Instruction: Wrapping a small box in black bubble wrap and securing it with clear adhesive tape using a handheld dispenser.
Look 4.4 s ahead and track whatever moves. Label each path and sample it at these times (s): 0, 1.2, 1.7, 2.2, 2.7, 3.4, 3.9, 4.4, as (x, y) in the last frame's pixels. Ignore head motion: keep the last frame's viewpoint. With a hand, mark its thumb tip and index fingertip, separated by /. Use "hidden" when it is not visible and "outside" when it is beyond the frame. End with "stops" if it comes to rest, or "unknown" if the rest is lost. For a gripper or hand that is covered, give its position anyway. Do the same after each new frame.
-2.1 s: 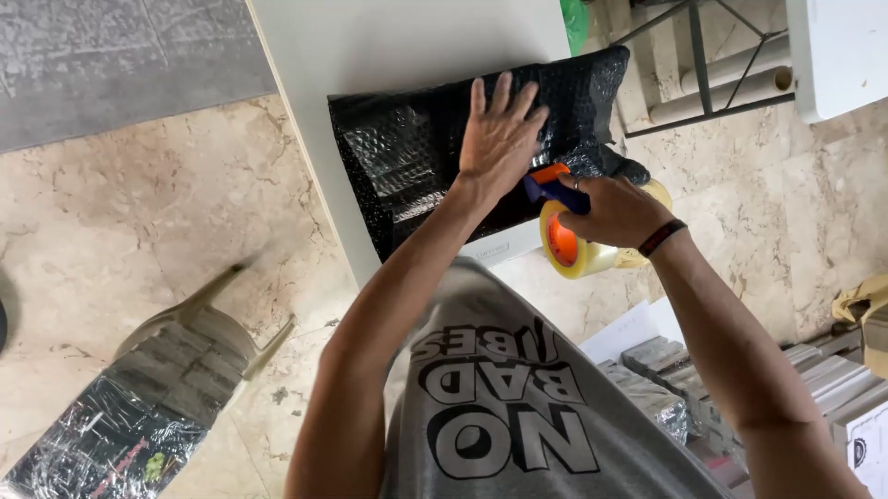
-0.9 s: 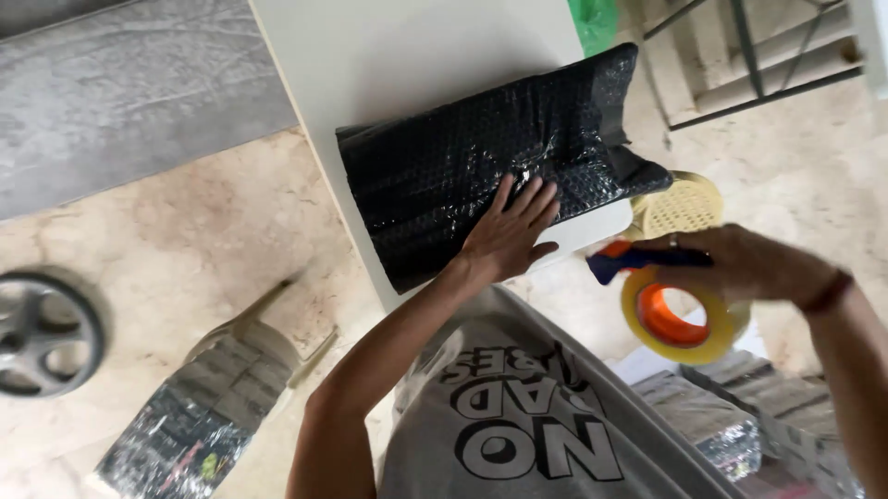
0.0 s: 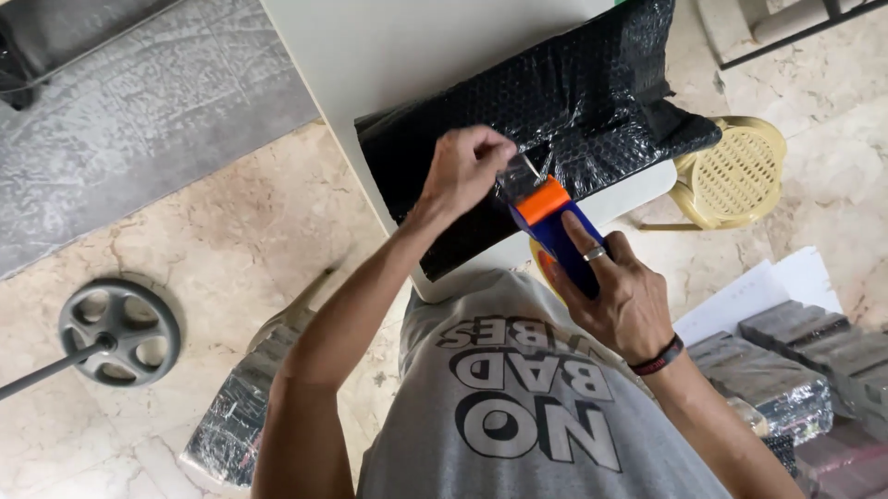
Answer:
black bubble-wrapped box: (527, 128) (501, 138) (525, 134) (575, 122) (575, 122) (553, 127) (529, 127) (521, 126)
blue and orange tape dispenser with clear tape roll: (558, 236) (550, 207) (656, 291) (706, 248) (729, 216) (691, 165) (691, 157) (867, 164)
left hand: (514, 151)/(517, 150) (512, 183)/(522, 152) (527, 225)/(529, 173) (670, 205)/(663, 202) (649, 159)/(642, 159) (604, 76)/(617, 21) (628, 146)/(651, 102) (632, 219)/(649, 147)
right hand: (559, 272)/(567, 215) (513, 188)/(544, 191) (614, 263)/(623, 264) (700, 292)/(715, 234) (723, 258)/(738, 202) (680, 189)/(695, 145) (633, 141)/(668, 134) outside

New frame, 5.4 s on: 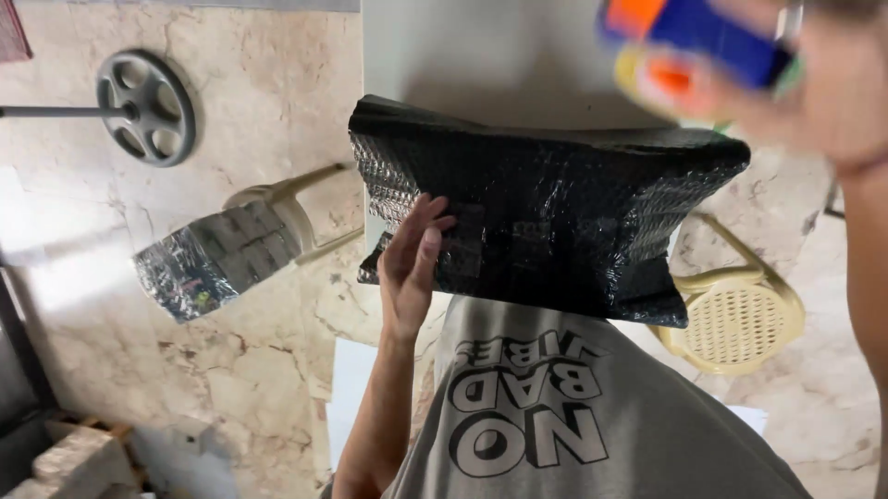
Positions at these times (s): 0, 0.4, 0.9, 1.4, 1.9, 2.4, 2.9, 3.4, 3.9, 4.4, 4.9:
black bubble-wrapped box: (534, 215) (509, 199) (509, 199) (509, 199) (514, 200) (526, 219) (514, 213) (502, 199) stops
blue and orange tape dispenser with clear tape roll: (687, 49) (537, 341) (564, 378) (571, 303) (551, 288) (707, 326) (778, 315) (720, 393) (519, 375) (415, 393) (550, 381)
left hand: (429, 233)/(429, 196) (484, 336)/(497, 306) (413, 310)/(426, 306) (406, 241)/(409, 229) (479, 252)/(444, 217) (532, 245)/(491, 206) (624, 271)/(557, 214) (621, 362)/(639, 322) (480, 326)/(509, 314) (418, 303)/(425, 312) (294, 341)/(322, 335)
right hand: (662, 134)/(677, 43) (565, 367)/(531, 343) (592, 406)/(569, 375) (591, 336)/(565, 286) (567, 318)/(546, 277) (723, 358)/(700, 298) (705, 310)/(728, 274) (745, 435)/(731, 385) (535, 400)/(522, 367) (427, 417)/(414, 390) (552, 346)/(570, 303)

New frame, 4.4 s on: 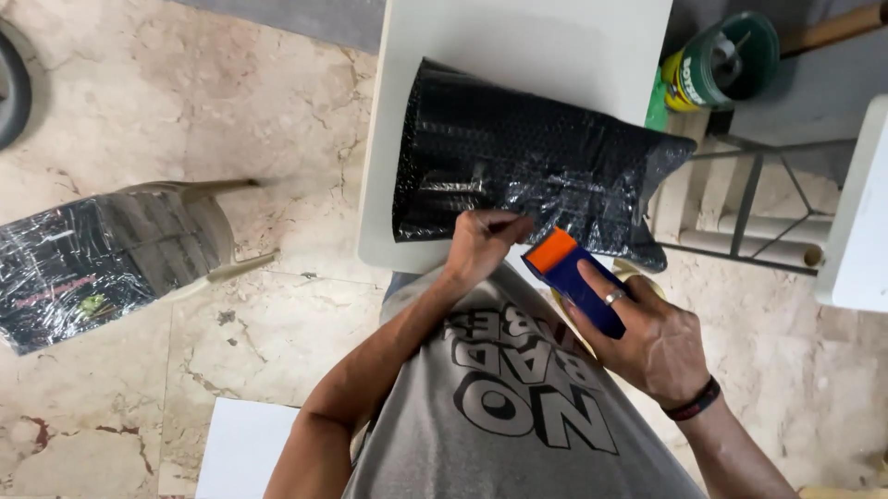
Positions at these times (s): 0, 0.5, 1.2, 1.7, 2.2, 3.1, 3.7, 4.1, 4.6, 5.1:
black bubble-wrapped box: (534, 166) (534, 166) (534, 166) (502, 177) (520, 179) (532, 182) (539, 178) (542, 174) (523, 187) (542, 160)
blue and orange tape dispenser with clear tape roll: (576, 281) (686, 253) (593, 190) stops
left hand: (533, 221)/(537, 230) (565, 171)/(576, 175) (543, 167)/(579, 227) (389, 155)/(375, 146) (437, 172)/(427, 160) (465, 172)/(468, 162) (465, 183)/(440, 166) (460, 184)/(461, 167) (470, 157)/(467, 152) (564, 123)/(557, 163)
right hand: (578, 311)/(576, 278) (683, 226)/(685, 196) (603, 234)/(598, 232) (433, 181)/(426, 170) (414, 158)/(423, 155) (406, 138)/(408, 137) (457, 163)/(463, 159) (462, 160)/(472, 154) (495, 137)/(500, 122) (611, 197)/(645, 158)

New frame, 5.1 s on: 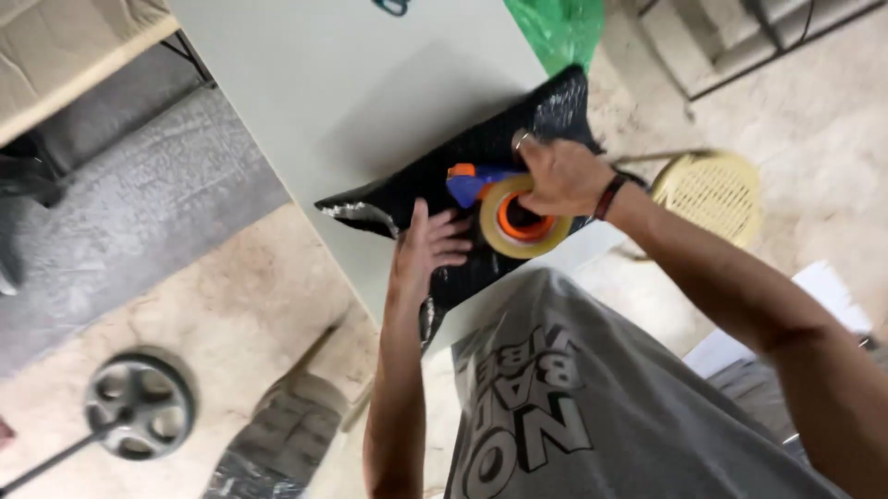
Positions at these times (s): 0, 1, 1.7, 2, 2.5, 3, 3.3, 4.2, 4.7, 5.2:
black bubble-wrapped box: (465, 201) (492, 198) (492, 198) (492, 198) (492, 198) (531, 202) (534, 199) (555, 195) (522, 210) (518, 224)
blue and orange tape dispenser with clear tape roll: (513, 208) (564, 300) (612, 264) (510, 246) stops
left hand: (419, 207)/(457, 218) (518, 260)/(525, 259) (576, 303)/(591, 289) (563, 160)/(575, 202) (702, 72)/(629, 68) (551, 190)/(533, 193) (548, 177)/(544, 180) (593, 106)/(613, 101) (564, 186)/(542, 197) (556, 165)/(569, 164)
right hand: (523, 206)/(522, 152) (576, 346)/(576, 291) (610, 271)/(617, 226) (539, 213)/(535, 179) (748, 160)/(733, 155) (640, 122)/(619, 143) (633, 99)/(608, 138) (637, 123)/(591, 145) (610, 122)/(571, 166) (591, 149)/(551, 174)

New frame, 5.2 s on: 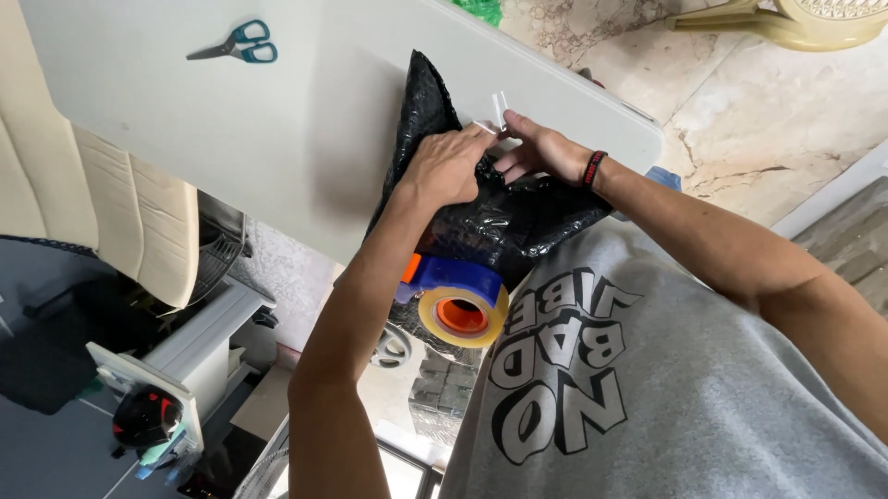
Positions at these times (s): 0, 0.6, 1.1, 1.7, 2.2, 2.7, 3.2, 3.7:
black bubble-wrapped box: (479, 222) (475, 228) (471, 234) (456, 231) (422, 280) (409, 308) (415, 304) (439, 248)
blue and orange tape dispenser with clear tape roll: (457, 301) (457, 301) (457, 301) (457, 301) (457, 301) (451, 295) (432, 261) (515, 13)
left hand: (465, 174)/(487, 149) (467, 173)/(474, 183) (505, 205)/(476, 185) (439, 208)/(454, 174) (317, 369)/(301, 343) (384, 297)/(380, 285) (416, 286)/(418, 262) (406, 254)/(423, 225)
right hand: (508, 108)/(490, 139) (501, 161)/(499, 157) (491, 183)/(490, 188) (489, 198)/(490, 193) (439, 230)/(463, 225) (458, 299)/(469, 280) (432, 261)/(441, 255) (524, 57)/(534, 56)

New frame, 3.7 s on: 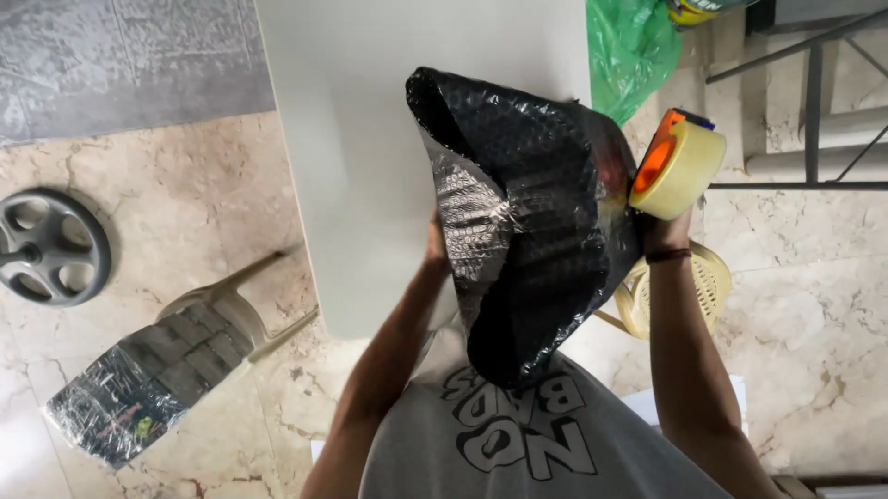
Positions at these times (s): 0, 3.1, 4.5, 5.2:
black bubble-wrapped box: (527, 222) (465, 347) (465, 347) (479, 298)
blue and orange tape dispenser with clear tape roll: (674, 164) hidden (551, 237) (551, 237)

